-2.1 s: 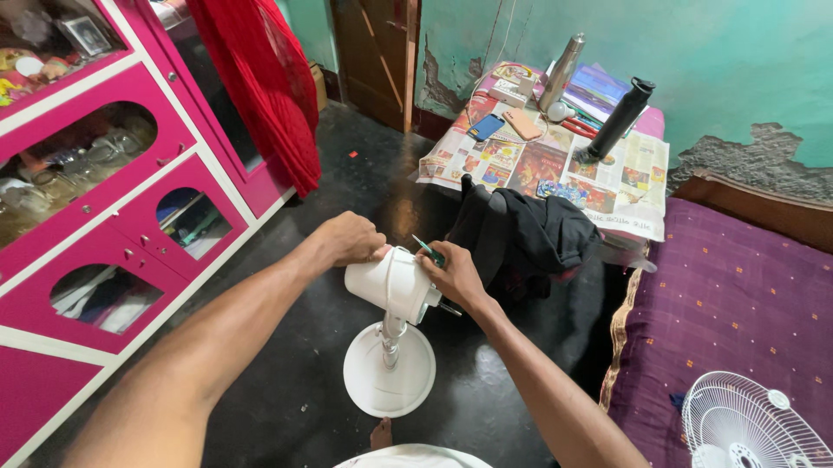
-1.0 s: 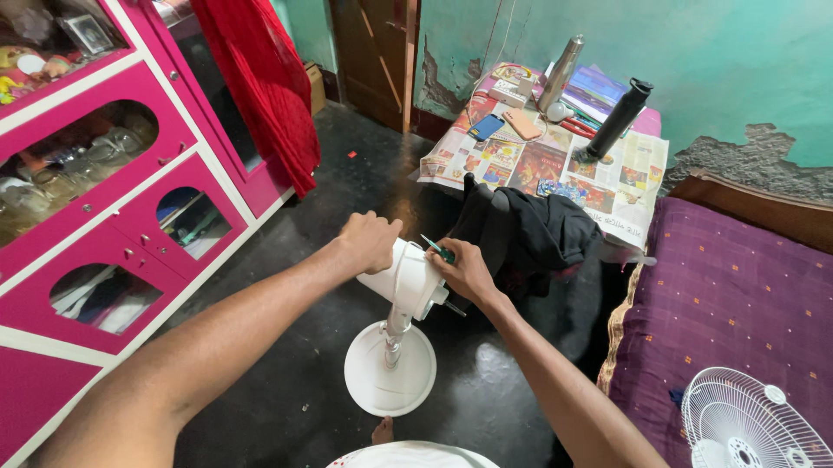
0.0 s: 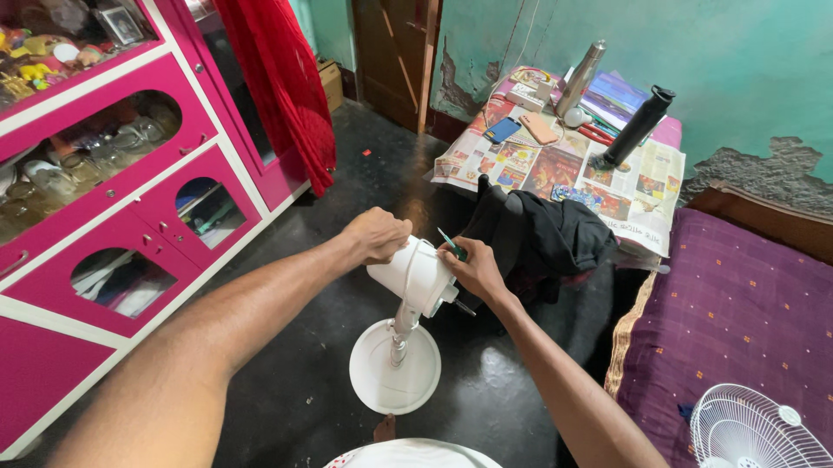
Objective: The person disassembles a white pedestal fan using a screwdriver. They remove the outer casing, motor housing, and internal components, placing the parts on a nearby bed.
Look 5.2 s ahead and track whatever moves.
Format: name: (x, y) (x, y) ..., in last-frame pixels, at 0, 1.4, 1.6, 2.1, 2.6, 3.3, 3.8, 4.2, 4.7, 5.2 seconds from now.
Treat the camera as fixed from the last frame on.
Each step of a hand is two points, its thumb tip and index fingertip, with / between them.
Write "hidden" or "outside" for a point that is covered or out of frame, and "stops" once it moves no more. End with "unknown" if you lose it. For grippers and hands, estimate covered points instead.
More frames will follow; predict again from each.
white pedestal fan body: (413, 291) (411, 296) (414, 292) (415, 290) (408, 290) (390, 284) (386, 289) (391, 288) (392, 290) (397, 295)
green-handled screwdriver: (453, 246) (453, 247) (450, 238) (406, 217) (399, 225) (391, 234) (389, 234) (382, 230) (371, 244) (359, 258)
left hand: (403, 244)/(390, 237) (404, 240)/(396, 226) (410, 233)/(405, 228) (385, 183)/(396, 187) (407, 222)/(409, 226) (405, 227)/(406, 235) (402, 228)/(403, 237) (395, 226)/(400, 230) (394, 234)/(408, 251) (400, 242)/(412, 259)
right hand: (443, 253)/(443, 251) (444, 254)/(444, 253) (448, 243)/(440, 244) (412, 241)/(416, 225) (395, 235)/(405, 229) (387, 233)/(400, 227) (385, 242)/(400, 234) (392, 241)/(407, 238) (394, 243)/(410, 245) (399, 249)/(412, 244)

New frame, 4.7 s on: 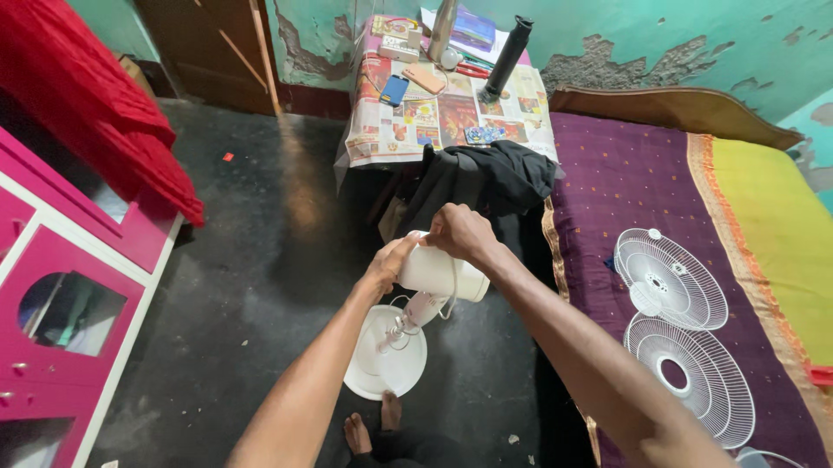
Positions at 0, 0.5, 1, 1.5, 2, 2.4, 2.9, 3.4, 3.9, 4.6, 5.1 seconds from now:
white pedestal fan body: (432, 286) (435, 289) (435, 288) (434, 285) (435, 284) (437, 283) (438, 280) (441, 282) (448, 282) stops
green-handled screwdriver: (388, 253) (382, 272) (377, 291) (373, 292) (374, 286) (372, 285) (380, 229) hidden hidden hidden hidden
left hand: (414, 233)/(418, 243) (418, 239)/(422, 249) (416, 236)/(416, 249) (414, 234)/(414, 246) (415, 228)/(416, 242) (414, 229)/(414, 241) (402, 216)/(399, 225) (426, 213)/(425, 210) (443, 243)/(437, 231) (445, 245)/(439, 226) (440, 245)/(450, 225)
right hand: (424, 242)/(436, 237) (430, 245)/(435, 235) (431, 249)/(434, 234) (424, 237)/(439, 232) (420, 221)/(442, 235) (436, 235)/(429, 229) (438, 238)/(426, 225) (428, 230)/(459, 233) (475, 225)/(484, 223) (482, 237)/(488, 234) (491, 239)/(497, 238)

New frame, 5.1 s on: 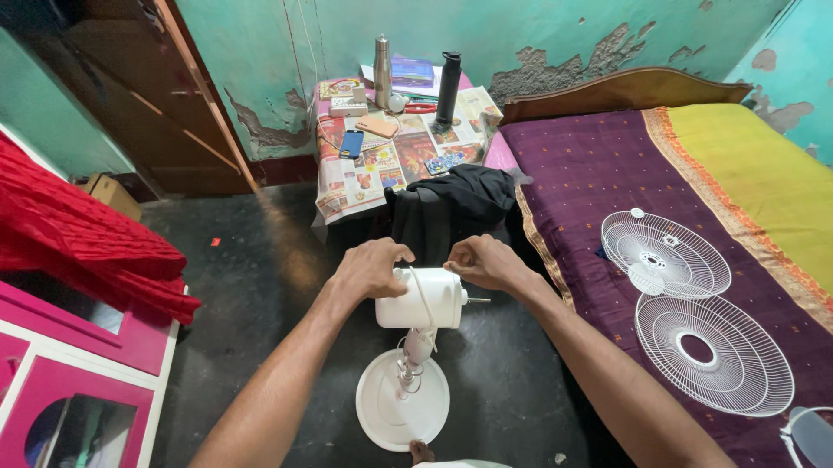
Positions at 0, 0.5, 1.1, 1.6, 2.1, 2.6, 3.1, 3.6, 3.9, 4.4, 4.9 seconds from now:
small white oscillation knob: hidden hidden hidden hidden (404, 272) (397, 272) (393, 271) (389, 272) (385, 272) (392, 270) (411, 259)
left hand: (400, 284)/(406, 263) (400, 284)/(406, 265) (391, 274)/(406, 269) (385, 279)/(406, 272) (389, 278)/(402, 266) (395, 282)/(394, 264) (384, 279)/(396, 267) (382, 270)/(395, 255) (384, 273)/(389, 259) (392, 275)/(396, 257) (409, 267)/(401, 240)
right hand: (447, 267)/(455, 264) (443, 268)/(452, 265) (441, 269)/(447, 266) (434, 275)/(435, 271) (415, 275)/(414, 268) (410, 277)/(396, 248) (407, 276)/(390, 256) (399, 272)/(393, 258) (393, 267)/(398, 267) (398, 262)/(399, 265) (411, 255)/(412, 253)

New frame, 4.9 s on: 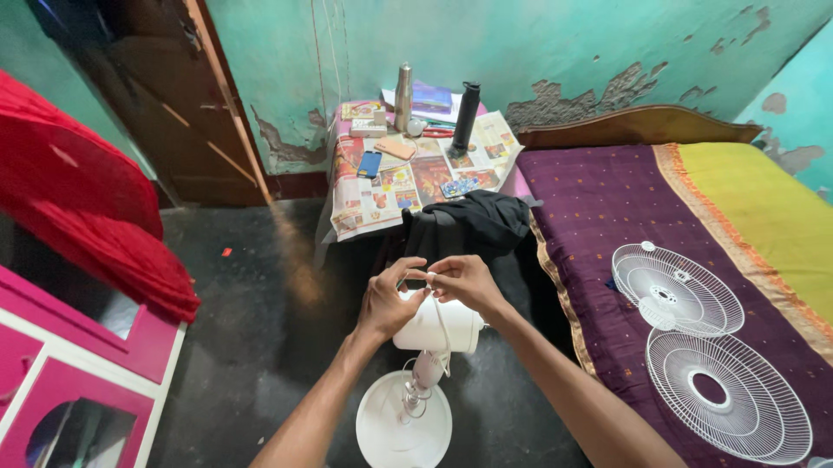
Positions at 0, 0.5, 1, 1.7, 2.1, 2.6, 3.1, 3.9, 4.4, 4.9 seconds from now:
green-handled screwdriver: hidden hidden hidden hidden hidden (654, 176) hidden hidden (610, 205) (702, 195)
small white oscillation knob: (428, 281) (467, 279) (533, 295) (676, 267) (680, 247) (669, 208) (641, 197) (588, 211) stops
left hand: (428, 288)/(421, 262) (458, 281)/(453, 273) (558, 289)/(556, 277) (718, 259)/(733, 244) (701, 235)/(717, 212) (685, 189)/(700, 165) (662, 173)/(667, 155) (576, 196)/(583, 204) (599, 183)/(608, 185) (700, 159)/(711, 166)
right hand: (429, 277)/(429, 274) (483, 277)/(472, 271) (559, 296)/(547, 290) (739, 262)/(730, 250) (737, 233)/(734, 226) (710, 182)/(708, 179) (672, 167)/(670, 167) (646, 209)/(636, 221) (683, 193)/(669, 198) (708, 186)/(693, 195)

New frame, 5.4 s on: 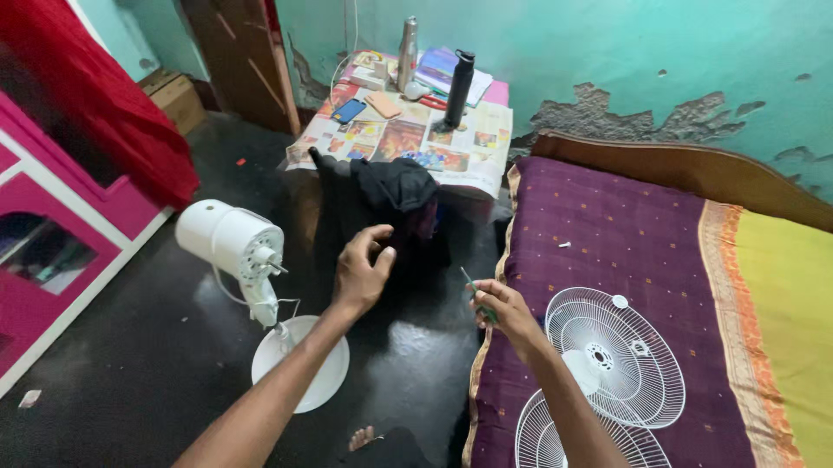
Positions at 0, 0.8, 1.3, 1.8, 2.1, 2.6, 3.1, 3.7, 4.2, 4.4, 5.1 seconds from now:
white pedestal fan body: (245, 260) (220, 271) (219, 274) (239, 271) (246, 281) (227, 276) (245, 271) (275, 259) (296, 260) (296, 258) (292, 253)
green-handled screwdriver: (480, 298) (319, 258) (326, 279) (312, 270) (306, 248) (298, 254) (302, 278) (297, 266) (305, 281) (314, 293) (311, 284)
left hand: (390, 252)/(387, 231) (209, 235)/(219, 224) (219, 240)/(227, 225) (266, 244)/(274, 232) (265, 240)/(271, 237) (274, 241)/(273, 244) (278, 271)/(305, 258) (303, 263)/(332, 254) (317, 263)/(345, 256) (311, 263)/(340, 255) (307, 258)/(331, 254)
right hand: (478, 291)/(469, 290) (310, 255)/(307, 264) (321, 265)/(319, 268) (310, 271)/(306, 270) (294, 251)/(296, 243) (300, 258)/(298, 260) (297, 280)/(305, 279) (296, 254)/(307, 263) (303, 273)/(304, 283) (318, 283)/(319, 292) (319, 272)/(318, 283)

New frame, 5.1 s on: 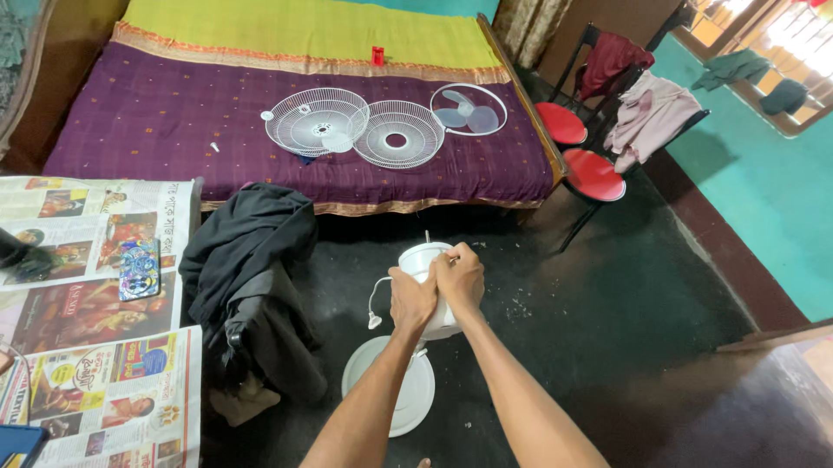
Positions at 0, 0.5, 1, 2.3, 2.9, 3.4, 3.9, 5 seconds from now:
white pedestal fan body: (424, 306) (428, 304) (428, 301) (433, 301) (436, 307) (435, 306) (438, 305) (439, 315)
green-handled screwdriver: (453, 259) hidden hidden hidden hidden hidden (465, 247) (454, 241)
left hand: (439, 260)/(404, 274) (440, 256)/(404, 272) (438, 256)/(405, 271) (445, 257)/(400, 266) (444, 263)/(400, 272) (445, 263)/(401, 275) (449, 262)/(403, 273) (411, 260)/(400, 288)
right hand: (440, 255)/(446, 258) (446, 241)/(449, 247) (442, 238)/(447, 242) (448, 254)/(455, 250) (448, 256)/(454, 254) (446, 252)/(452, 250) (456, 242)/(455, 246) (444, 251)/(445, 246)

